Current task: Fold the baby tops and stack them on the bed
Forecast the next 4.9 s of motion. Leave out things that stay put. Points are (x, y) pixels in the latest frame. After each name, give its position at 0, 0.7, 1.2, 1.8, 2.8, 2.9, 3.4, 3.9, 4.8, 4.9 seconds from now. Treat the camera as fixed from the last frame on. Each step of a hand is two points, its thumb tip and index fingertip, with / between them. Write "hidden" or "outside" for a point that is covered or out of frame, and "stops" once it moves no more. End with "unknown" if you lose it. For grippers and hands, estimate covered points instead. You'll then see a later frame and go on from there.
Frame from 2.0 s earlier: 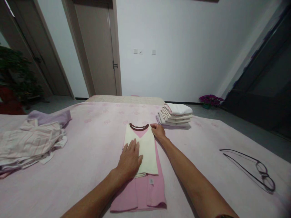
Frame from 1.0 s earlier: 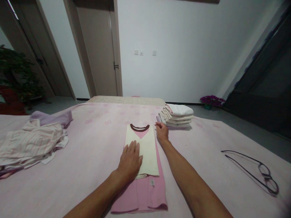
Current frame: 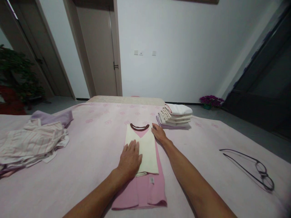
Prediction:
left hand: (139, 154)/(138, 144) (139, 154)/(139, 144) (138, 160)/(138, 147) (138, 162)/(139, 149) stops

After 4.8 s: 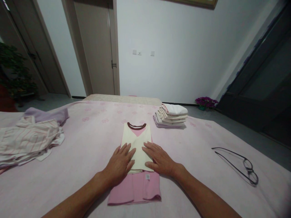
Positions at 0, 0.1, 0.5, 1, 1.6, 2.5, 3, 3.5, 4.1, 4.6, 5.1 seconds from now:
pink baby top with cream sleeves: (138, 160) (138, 160) (138, 160) (138, 160) (138, 160) (136, 161) (136, 162) (135, 162) (135, 162) (136, 161) (136, 145)
left hand: (133, 161)/(136, 150) (133, 160)/(136, 150) (132, 160)/(135, 150) (132, 160)/(135, 150) (132, 161)/(135, 150) (123, 154)/(126, 151) (110, 167)/(121, 161) (114, 167)/(118, 167) (119, 170)/(124, 165) (125, 168)/(129, 168) unknown
right hand: (146, 165)/(143, 149) (146, 165)/(143, 149) (146, 165)/(143, 149) (146, 165)/(143, 149) (146, 165)/(143, 149) (156, 156)/(148, 153) (159, 166)/(145, 156) (154, 166)/(146, 166) (151, 170)/(145, 165) (152, 164)/(145, 162) (151, 145)/(148, 144)

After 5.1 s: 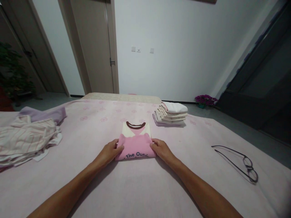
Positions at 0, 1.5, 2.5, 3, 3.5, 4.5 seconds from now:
right hand: (151, 144)/(148, 143) (156, 145)/(150, 140) (155, 149)/(149, 140) (150, 146)/(146, 140) (153, 147)/(148, 145) (155, 138)/(153, 134)

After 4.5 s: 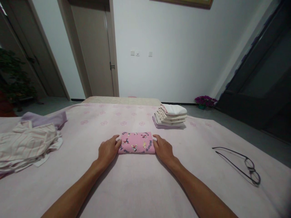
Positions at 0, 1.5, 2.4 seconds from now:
pink baby top with cream sleeves: (136, 143) (137, 143) (140, 148)
left hand: (120, 140)/(119, 136) (125, 140)/(122, 139) (119, 147)/(123, 147)

